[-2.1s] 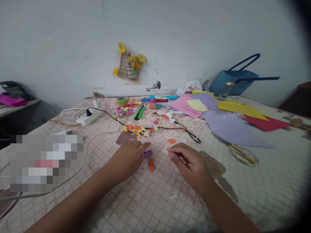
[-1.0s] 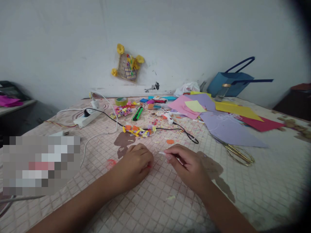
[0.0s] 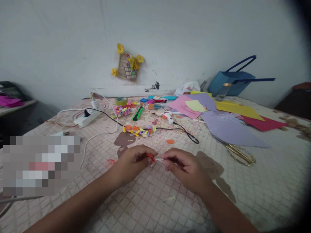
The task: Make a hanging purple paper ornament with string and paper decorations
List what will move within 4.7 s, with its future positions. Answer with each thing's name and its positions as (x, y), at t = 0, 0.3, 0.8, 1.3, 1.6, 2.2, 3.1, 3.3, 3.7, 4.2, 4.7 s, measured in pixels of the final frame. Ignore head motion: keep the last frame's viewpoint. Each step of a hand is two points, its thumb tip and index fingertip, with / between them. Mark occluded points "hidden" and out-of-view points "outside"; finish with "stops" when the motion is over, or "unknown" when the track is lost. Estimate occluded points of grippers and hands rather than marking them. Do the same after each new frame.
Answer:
orange paper cutout: (152, 159) (154, 161) (155, 162) (158, 164) (158, 166) (157, 165) (156, 162) (156, 162) (157, 161) (159, 161) (160, 161)
left hand: (153, 161)/(156, 157) (157, 164)/(153, 156) (158, 165)/(155, 155) (159, 163)/(158, 163) (160, 166)/(157, 165) (159, 169)/(158, 168) (157, 167)/(159, 162) (154, 167)/(158, 157) (155, 166)/(157, 161) (156, 167)/(160, 162) (155, 167)/(159, 167)
right hand: (165, 162)/(160, 160) (163, 164)/(160, 161) (160, 166)/(158, 164) (159, 168)/(160, 166) (158, 168)/(159, 165) (158, 170)/(158, 150) (159, 169)/(157, 155) stops

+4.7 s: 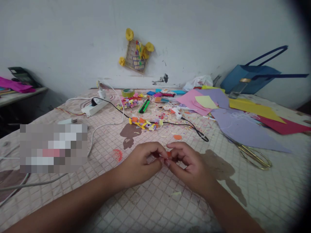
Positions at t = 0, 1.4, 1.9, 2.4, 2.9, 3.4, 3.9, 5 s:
orange paper cutout: (169, 155) (165, 149) (164, 149) (164, 149) (165, 153) (163, 152) (166, 154) (167, 156)
white string: (166, 160) (165, 153) (164, 154) (165, 156) (162, 156) (163, 157) (164, 157) hidden
left hand: (163, 161)/(167, 161) (164, 153)/(165, 147) (164, 153)/(165, 151) (163, 153)/(165, 150) (161, 155)/(166, 145) (161, 154)/(163, 135) (162, 155)/(166, 143) (165, 158)/(167, 146)
right hand: (168, 161)/(166, 149) (170, 160)/(167, 151) (169, 161)/(162, 156) (170, 161)/(161, 156) (167, 159)/(164, 155) (163, 160)/(163, 158) (164, 160)/(163, 162) (165, 161)/(164, 162)

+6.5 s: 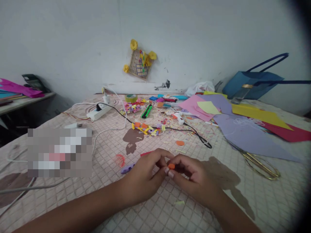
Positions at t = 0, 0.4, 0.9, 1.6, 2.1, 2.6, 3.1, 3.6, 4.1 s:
orange paper cutout: (171, 166) (171, 164) (169, 161) (169, 162) (170, 163) (170, 163) (175, 157) (185, 155) (192, 150)
left hand: (168, 168)/(173, 162) (168, 166)/(171, 156) (168, 163)/(169, 148) (169, 165)/(169, 148) (168, 165)/(169, 149) (167, 160)/(165, 143) (165, 155)/(163, 137) (160, 146)/(162, 143) (177, 117)/(174, 113)
right hand: (168, 172)/(168, 173) (169, 171)/(168, 171) (172, 166)/(168, 167) (168, 168)/(166, 169) (169, 166)/(167, 169) (170, 165)/(171, 170) (176, 158)/(174, 158) (183, 157)/(178, 157) (191, 152)/(185, 153)

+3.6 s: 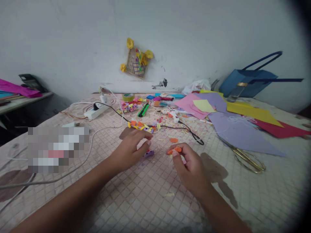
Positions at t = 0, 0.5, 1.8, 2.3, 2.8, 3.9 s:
orange paper cutout: (175, 151) (182, 146) (188, 144) (196, 131) (194, 114) (196, 111)
white string: hidden hidden (181, 155) (185, 149) (195, 123) (195, 133)
purple dotted paper piece: (148, 154) (148, 154) (164, 138) (164, 114) (177, 106) (190, 99)
white hot glue gun: (174, 116) (174, 116) (174, 116) (174, 116) (182, 114) (195, 106)
left hand: (151, 143)/(154, 141) (171, 115)/(168, 112) (156, 146)/(158, 147) (161, 127)/(160, 131) (176, 114)/(173, 112) (187, 117)/(185, 110)
right hand: (173, 153)/(169, 153) (181, 148)/(176, 149) (187, 143)/(181, 146) (193, 130)/(187, 133) (194, 114)/(193, 117) (194, 112)/(195, 113)

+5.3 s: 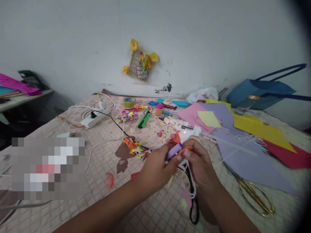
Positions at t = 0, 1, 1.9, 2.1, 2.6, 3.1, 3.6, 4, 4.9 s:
orange paper cutout: (186, 150) (183, 169) (175, 168) (175, 168) (175, 168) (175, 168) (178, 166) (175, 169) (174, 168)
white string: (190, 183) (190, 205) (187, 204) (188, 205) (188, 205) (188, 206) (189, 206) (186, 208) (186, 207)
purple dotted paper piece: (173, 151) (144, 129) (144, 132) stops
white hot glue gun: (187, 133) (180, 141) (178, 141) (178, 141) (179, 142) (180, 142) stops
left hand: (179, 155)/(175, 154) (141, 134)/(142, 129) (142, 135)/(144, 131) stops
right hand: (183, 150)/(184, 153) (180, 169)/(180, 173) (175, 167)/(176, 171) (176, 168)/(175, 171) (175, 170)/(173, 171) (175, 169)/(174, 171) (177, 169)/(176, 170) (174, 171)/(173, 174) (175, 170)/(173, 171)

